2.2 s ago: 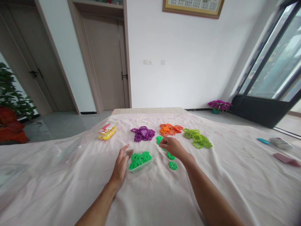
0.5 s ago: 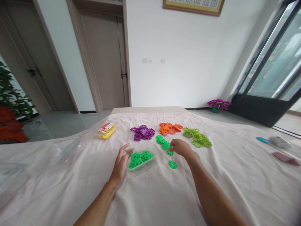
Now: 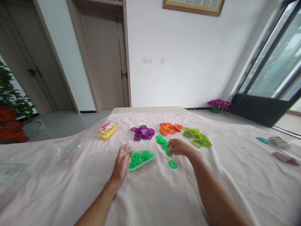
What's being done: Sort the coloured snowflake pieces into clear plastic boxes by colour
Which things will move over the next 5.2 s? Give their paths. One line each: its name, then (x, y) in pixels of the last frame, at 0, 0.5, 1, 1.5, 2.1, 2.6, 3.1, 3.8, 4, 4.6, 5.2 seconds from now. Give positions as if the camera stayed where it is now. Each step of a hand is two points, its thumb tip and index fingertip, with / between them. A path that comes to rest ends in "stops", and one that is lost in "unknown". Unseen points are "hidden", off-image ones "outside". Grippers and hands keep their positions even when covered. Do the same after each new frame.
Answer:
green snowflake piece: (173, 164) (173, 164) (163, 146) hidden hidden hidden hidden hidden hidden hidden hidden
green snowflake piece: (169, 152) hidden hidden hidden hidden (175, 148) stops
green snowflake piece: (166, 146) (166, 146) (166, 146) (166, 146) (165, 146) (151, 147) hidden hidden hidden hidden hidden
left hand: (128, 153)/(128, 145) (137, 161)/(137, 148) (137, 160)/(137, 148) (135, 159)/(137, 149) stops
right hand: (171, 155)/(168, 149) (175, 165)/(172, 162) (165, 146)/(163, 145) (166, 142)/(165, 139) (166, 148)/(166, 145) (151, 147)/(152, 143) (162, 143)/(162, 136) (160, 143)/(158, 142) (162, 142)/(160, 142) (164, 141)/(163, 138) (159, 144)/(157, 139)

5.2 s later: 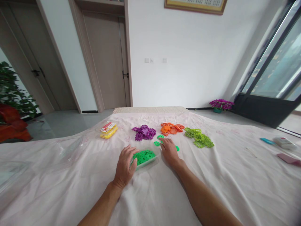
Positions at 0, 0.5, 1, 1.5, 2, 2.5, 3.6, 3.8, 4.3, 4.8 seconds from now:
green snowflake piece: (177, 148) (177, 148) (177, 148) (177, 148) (177, 148) (177, 148) (170, 153) (170, 153) (170, 153) (156, 145)
right hand: (161, 144)/(158, 139) (156, 146)/(156, 147) (158, 142)/(155, 140) (166, 145)/(167, 138) (165, 144)/(165, 145) (168, 140)/(167, 141) (170, 155)/(170, 146) (170, 154)/(169, 147) (172, 158)/(171, 152) (157, 144)/(156, 142)

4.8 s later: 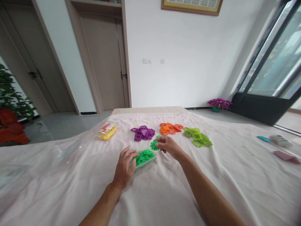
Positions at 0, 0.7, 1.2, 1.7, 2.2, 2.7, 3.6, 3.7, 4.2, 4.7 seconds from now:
clear plastic box of green snowflakes: (143, 159) (143, 159) (143, 159) (143, 159) (143, 159) (143, 157) (137, 159) stops
clear plastic lid: hidden hidden hidden hidden hidden hidden (94, 175) (94, 175) (93, 174) (86, 176)
green snowflake piece: (159, 137) (159, 137) (158, 137) (159, 138) (141, 150) hidden hidden hidden hidden hidden
left hand: (135, 160)/(139, 156) (135, 160)/(140, 157) (135, 159)/(140, 156) (135, 160)/(140, 155) (135, 159)/(135, 149) (132, 156)/(131, 146) (112, 159)/(105, 151) (112, 162)/(103, 152) (107, 165)/(101, 161) (102, 150)/(105, 153)
right hand: (156, 144)/(155, 142) (159, 143)/(159, 135) (157, 139)/(158, 138) (160, 139)/(159, 140) (152, 138)/(149, 137) (150, 139)/(146, 138) (149, 142)/(146, 141) (149, 142)/(146, 141) (148, 143)/(146, 141) (151, 140)/(148, 139)

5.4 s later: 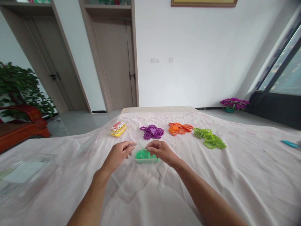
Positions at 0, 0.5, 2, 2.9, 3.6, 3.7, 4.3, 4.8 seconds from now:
clear plastic lid: (133, 169) (143, 141) (148, 151) (149, 151) (149, 151) (149, 151) (148, 150) (147, 149)
left hand: (134, 147)/(136, 144) (128, 141)/(129, 141) (137, 153)/(133, 162) (137, 155)/(132, 162) (135, 155)/(133, 161) (135, 155)/(133, 162) (132, 153)/(130, 161) (131, 153)/(129, 161)
right hand: (148, 147)/(147, 151) (160, 139)/(158, 138) (164, 144)/(159, 140) (160, 141)/(159, 141) (160, 141)/(160, 145) (161, 140)/(160, 145) stops

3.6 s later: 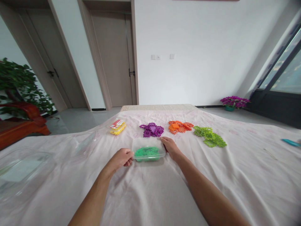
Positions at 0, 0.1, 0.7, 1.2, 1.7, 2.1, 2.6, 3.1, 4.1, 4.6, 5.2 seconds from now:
clear plastic box of green snowflakes: (148, 155) (148, 155) (148, 155) (146, 155) (146, 155) (146, 155) (146, 154) (146, 154) (130, 131) (130, 129) (128, 132)
clear plastic lid: (149, 149) (149, 149) (148, 148) (146, 147) (146, 149) (146, 149) (146, 149) (146, 150) (129, 129) (129, 126) (128, 129)
left hand: (135, 154)/(132, 159) (134, 153)/(132, 160) (132, 152)/(129, 159) (130, 151)/(128, 159) (130, 151)/(127, 162) (131, 153)/(128, 162) (135, 154)/(130, 160) (136, 153)/(130, 160) (123, 134)/(122, 131) (131, 128)/(129, 129) (121, 147)/(114, 138)
right hand: (160, 139)/(160, 143) (161, 138)/(160, 143) (163, 138)/(159, 140) (162, 137)/(160, 141) (161, 139)/(160, 145) (160, 139)/(159, 144) (157, 139)/(158, 142) (157, 139)/(157, 143) (158, 142)/(156, 141) (158, 144)/(155, 142) (157, 145)/(154, 143)

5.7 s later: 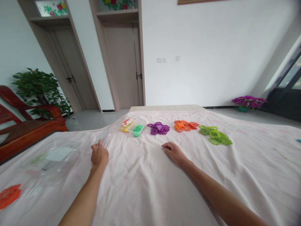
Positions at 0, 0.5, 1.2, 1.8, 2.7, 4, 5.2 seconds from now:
empty clear plastic box: (102, 141) (115, 136) (151, 148) (152, 144) (151, 145) (143, 141) (145, 148)
clear lid with red label: (102, 137) (115, 133) (152, 143) (153, 141) (185, 134) hidden hidden
left hand: (105, 148)/(101, 141) (117, 148)/(114, 141) (149, 152)/(149, 147) (149, 151)/(149, 147) (145, 147)/(142, 140) (137, 143)/(135, 143) (133, 145)/(132, 143)
right hand: (166, 149)/(162, 147) (166, 150)/(162, 150) (167, 150)/(163, 149) (167, 149)/(166, 135) (191, 128)/(190, 127) (162, 123)/(157, 121) (162, 121)/(159, 120)

